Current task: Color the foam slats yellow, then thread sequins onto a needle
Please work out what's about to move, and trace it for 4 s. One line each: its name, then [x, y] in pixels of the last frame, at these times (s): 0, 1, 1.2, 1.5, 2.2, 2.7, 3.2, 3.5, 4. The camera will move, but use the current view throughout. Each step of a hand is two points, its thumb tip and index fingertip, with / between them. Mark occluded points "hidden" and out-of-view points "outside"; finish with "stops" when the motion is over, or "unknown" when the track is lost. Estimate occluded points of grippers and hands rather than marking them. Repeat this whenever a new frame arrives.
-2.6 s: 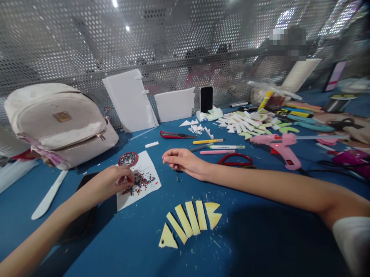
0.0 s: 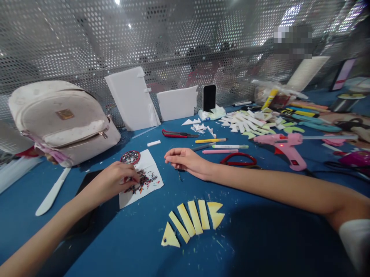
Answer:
left hand: [139, 180]/[140, 185] [135, 179]/[137, 184] [137, 180]/[137, 185] [139, 181]/[139, 186] [138, 179]/[138, 184] [148, 178]/[145, 182] [147, 179]/[151, 181] stops

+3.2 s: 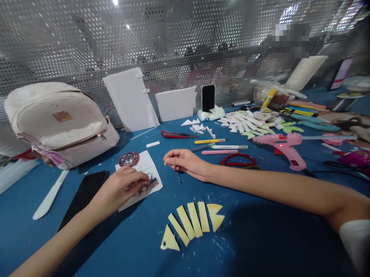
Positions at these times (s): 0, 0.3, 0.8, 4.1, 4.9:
left hand: [146, 182]/[150, 183] [145, 180]/[150, 182] [144, 182]/[151, 181] [138, 175]/[143, 176] [137, 175]/[143, 176]
right hand: [163, 161]/[164, 160] [163, 161]/[165, 160] [163, 161]/[164, 161] [167, 178]/[166, 175] [169, 157]/[170, 158]

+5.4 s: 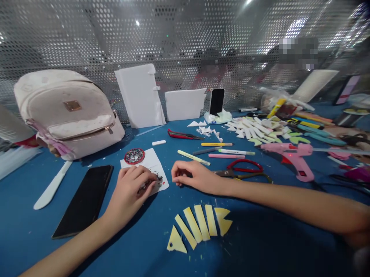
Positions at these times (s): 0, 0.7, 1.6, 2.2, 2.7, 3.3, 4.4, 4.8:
thin needle with thread and strung sequins: hidden [184, 174] [184, 174] [176, 156] [179, 157] [183, 162] [180, 174] [179, 173]
left hand: [155, 180]/[158, 183] [153, 185]/[162, 186] [157, 179]/[163, 180] [175, 155]/[174, 151] [176, 157]/[176, 151] [176, 155]/[177, 160] [157, 181]/[158, 182] [157, 183]/[159, 184]
right hand: [172, 180]/[175, 182] [183, 160]/[180, 152] [178, 163]/[178, 166] [189, 149]/[185, 153] [188, 149]/[184, 153] [179, 156]/[180, 158] [178, 170]/[182, 173] [179, 169]/[185, 172]

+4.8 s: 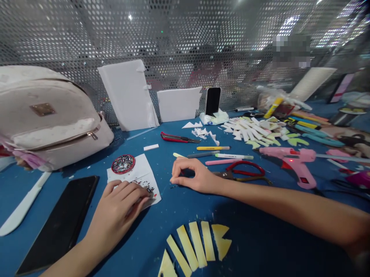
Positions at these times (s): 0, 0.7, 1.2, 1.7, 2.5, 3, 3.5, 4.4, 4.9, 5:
thin needle with thread and strung sequins: [172, 185] [170, 181] [170, 182] [170, 179] [172, 179] [171, 176] [171, 179] [170, 188] stops
tiny sequin: hidden hidden hidden hidden [155, 189] hidden hidden [162, 197] stops
right hand: [170, 181]/[177, 184] [171, 176]/[177, 181] [170, 177]/[175, 181] [171, 174]/[175, 178] [172, 174]/[176, 177] [173, 172]/[177, 176] [173, 175]/[176, 177] [177, 182]/[179, 185] stops

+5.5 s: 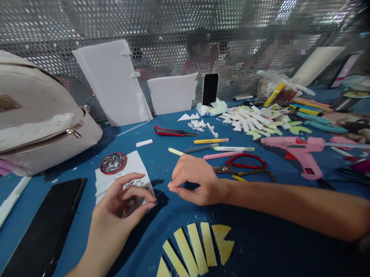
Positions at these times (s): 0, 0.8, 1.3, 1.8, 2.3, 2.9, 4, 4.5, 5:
thin needle with thread and strung sequins: [164, 191] [164, 191] [164, 191] [164, 191] [164, 191] [164, 191] [161, 195] [162, 203] [161, 206]
left hand: [152, 196]/[141, 177] [153, 197]/[141, 177] [153, 197]/[142, 177] [152, 197]/[142, 177] [151, 196]/[142, 177] [151, 196]/[142, 176] [148, 194]/[143, 179] [153, 201]/[153, 196] [159, 201]/[158, 193]
right hand: [171, 187]/[175, 191] [171, 189]/[174, 192] [171, 188]/[173, 191] [171, 188]/[174, 190] [171, 189]/[172, 192] [171, 189]/[173, 191] [168, 193]/[171, 195] [164, 206]/[164, 199] [161, 213]/[163, 203]

